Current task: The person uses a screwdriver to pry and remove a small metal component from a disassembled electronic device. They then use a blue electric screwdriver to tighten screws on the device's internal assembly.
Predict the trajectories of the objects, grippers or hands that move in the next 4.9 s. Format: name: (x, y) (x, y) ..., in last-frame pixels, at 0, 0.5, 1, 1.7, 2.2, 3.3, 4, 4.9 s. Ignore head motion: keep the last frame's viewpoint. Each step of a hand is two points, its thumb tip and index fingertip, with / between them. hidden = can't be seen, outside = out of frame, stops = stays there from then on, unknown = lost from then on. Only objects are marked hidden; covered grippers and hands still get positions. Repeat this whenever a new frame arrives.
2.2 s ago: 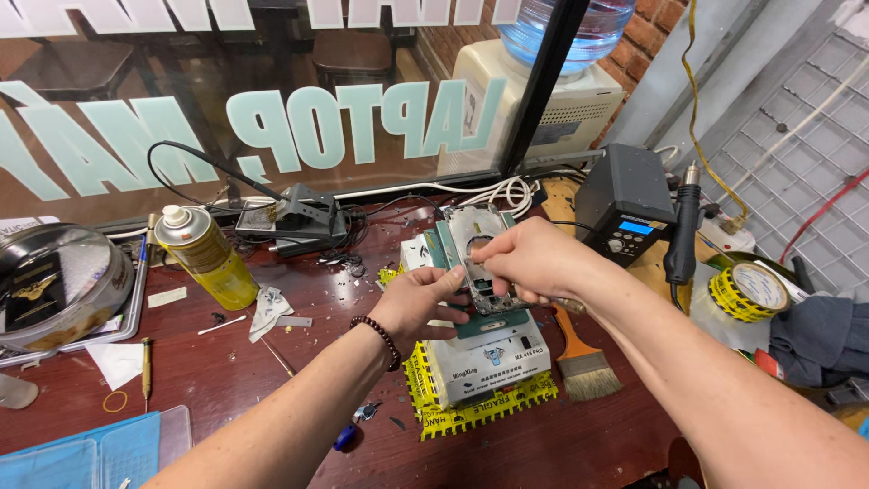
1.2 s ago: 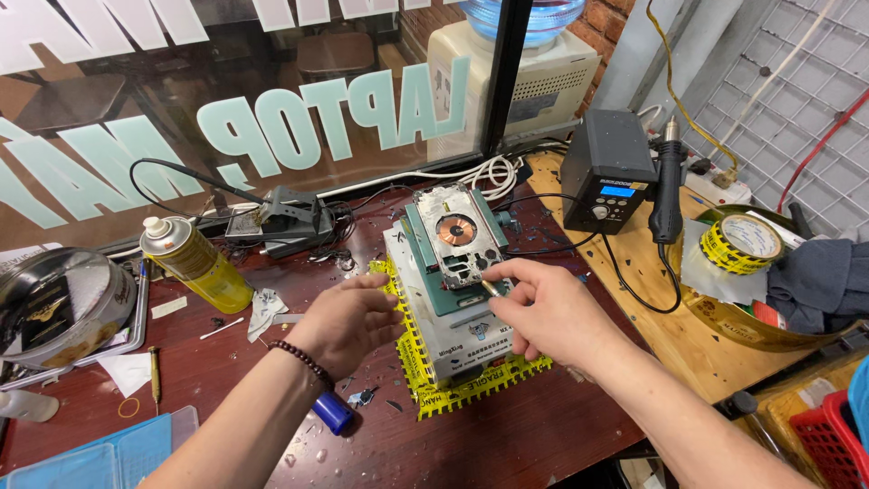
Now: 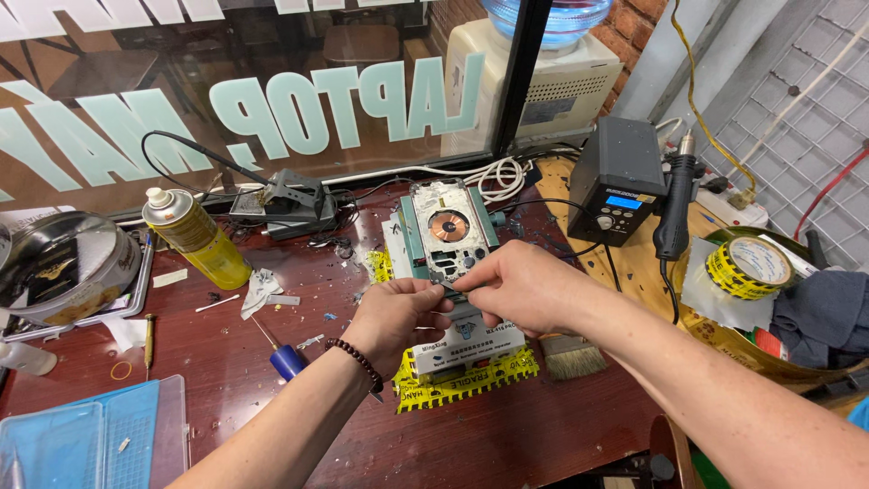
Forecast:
right hand: (472, 298)/(457, 294) (473, 297)/(457, 291) (466, 292)/(443, 287) (459, 293)/(435, 292) (453, 297)/(434, 291) (456, 297)/(440, 291) stops

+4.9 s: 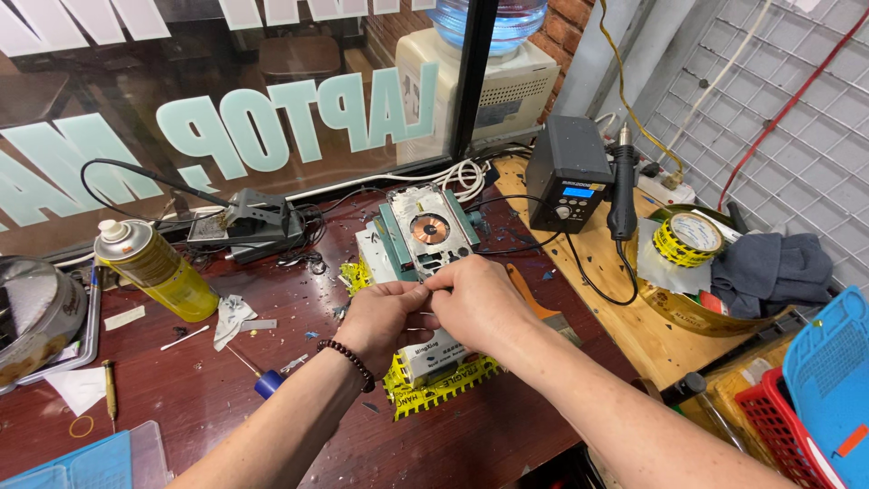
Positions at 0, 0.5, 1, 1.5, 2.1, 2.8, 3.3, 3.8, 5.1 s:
blue electric screwdriver: (269, 384) (269, 384) (269, 384) (269, 384) (269, 384) (303, 392) (427, 342) (531, 344) (537, 344)
thin silver metal pry tool: hidden hidden hidden hidden (221, 378) (239, 392) stops
left hand: (422, 288)/(432, 295) (422, 287)/(431, 294) (423, 288)/(428, 296) (387, 265)/(403, 297) (227, 357)/(239, 354) (262, 326)/(277, 338) (307, 227)/(321, 237) (407, 284)/(402, 287) (405, 282)/(408, 279)
right hand: (435, 294)/(421, 291) (434, 292)/(421, 290) (450, 279)/(441, 262) (432, 276)/(425, 245) (267, 371)/(276, 351) (320, 404)/(318, 363) (417, 352)/(398, 318) (482, 311)/(466, 303) (479, 321)/(449, 286)

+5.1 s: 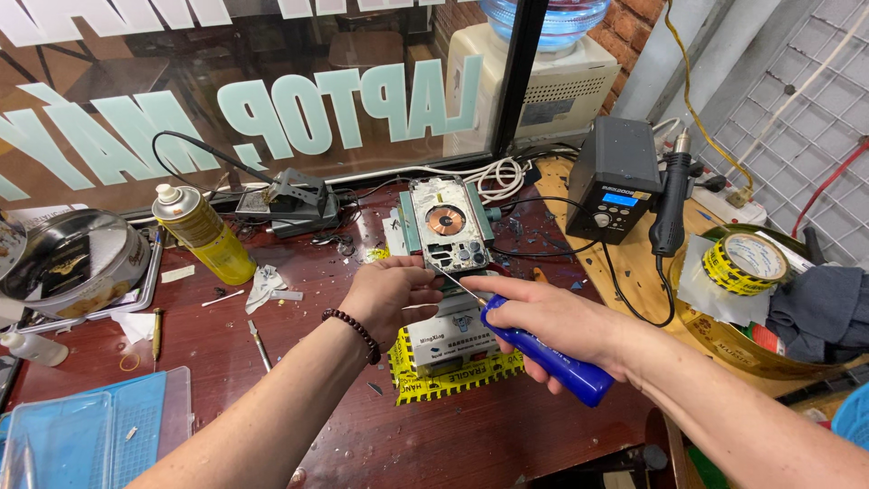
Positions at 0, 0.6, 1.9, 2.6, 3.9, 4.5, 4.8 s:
blue electric screwdriver: (532, 344) (533, 350) (521, 351) (558, 314) (519, 334) (523, 346) (519, 348)
right hand: (488, 317)/(467, 280) (488, 327)/(467, 288) (479, 327)/(462, 285) (517, 312)/(472, 284) (482, 317)/(457, 274) (484, 325)/(466, 283) (482, 326)/(466, 282)

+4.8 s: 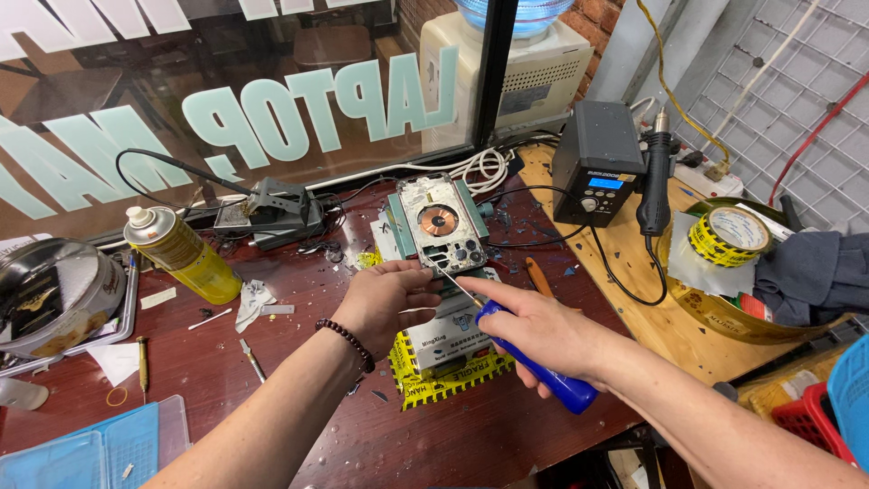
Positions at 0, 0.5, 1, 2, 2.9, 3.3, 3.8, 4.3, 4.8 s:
blue electric screwdriver: (525, 349) (517, 352) (527, 357) (563, 355) (543, 353) (551, 354) (549, 320) (530, 249) (563, 219)
left hand: (424, 271)/(427, 274) (424, 270)/(429, 273) (423, 270)/(432, 271) (442, 271)/(446, 270) (442, 271)/(447, 272) (439, 274)/(446, 274) (421, 281)/(414, 297) (429, 195)/(396, 186) (428, 191)/(430, 182)
right hand: (481, 325)/(460, 281) (473, 323)/(457, 282) (484, 328)/(465, 288) (515, 330)/(488, 285) (500, 322)/(483, 281) (509, 325)/(483, 285) (508, 294)/(484, 251) (482, 228)/(469, 202) (523, 209)/(474, 192)

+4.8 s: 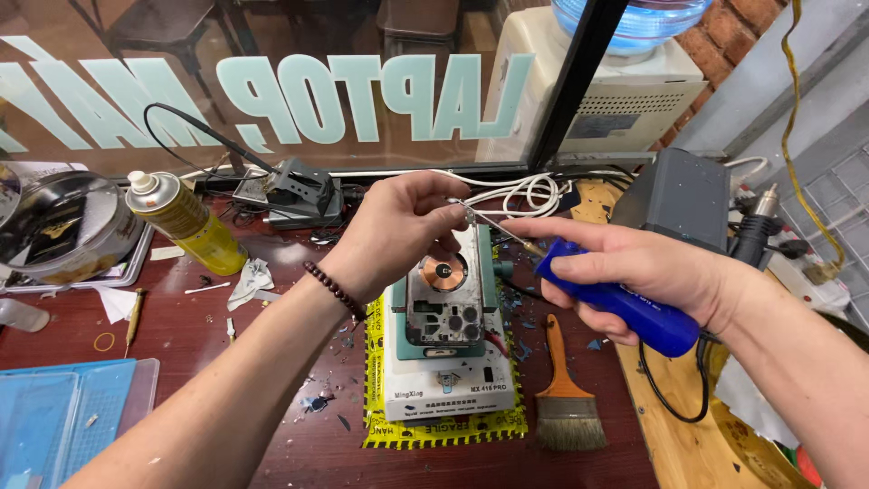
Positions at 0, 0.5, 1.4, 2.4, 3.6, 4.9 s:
blue electric screwdriver: (603, 292) (627, 300) (594, 254) (590, 238) (576, 241) (578, 253)
left hand: (456, 214)/(463, 201) (408, 293)/(397, 280) (481, 233)/(399, 207) (480, 243)/(394, 198) (480, 243)/(395, 196) (448, 216)/(430, 192)
right hand: (556, 271)/(508, 227) (605, 317)/(515, 265) (532, 256)/(502, 221) (534, 254)/(494, 214) (520, 256)/(485, 213) (523, 252)/(485, 218)

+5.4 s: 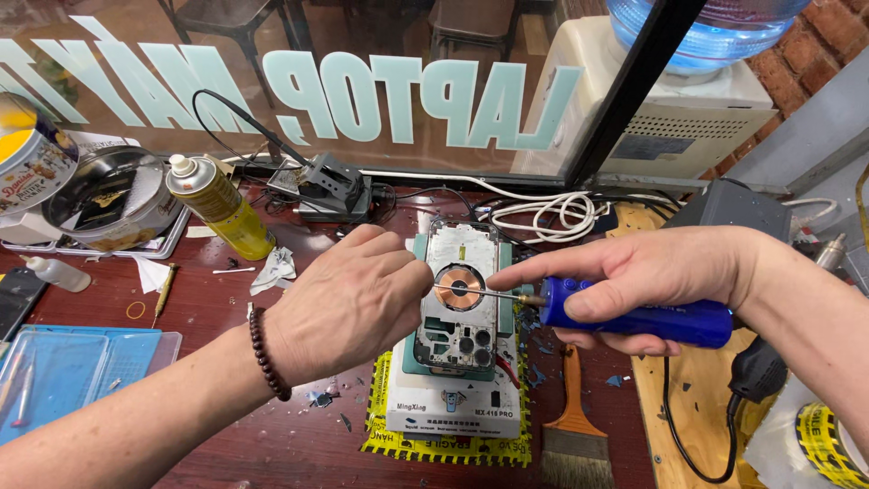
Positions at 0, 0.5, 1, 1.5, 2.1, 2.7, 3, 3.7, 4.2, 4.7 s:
blue electric screwdriver: (618, 308) (614, 278) (598, 280) (602, 276) (597, 283) (596, 273) (593, 272) (586, 270) (595, 267) (600, 267)
left hand: (406, 297)/(398, 288) (315, 260)/(304, 229) (463, 234)/(424, 210) (464, 241)/(432, 228) stops
right hand: (582, 317)/(505, 280) (554, 267)/(523, 236) (538, 277)/(504, 233) (538, 274)/(504, 232) (536, 283)/(501, 228) (532, 275)/(499, 227) (530, 275)/(498, 229) (527, 273)/(495, 231) (533, 273)/(501, 232) (539, 270)/(507, 230)

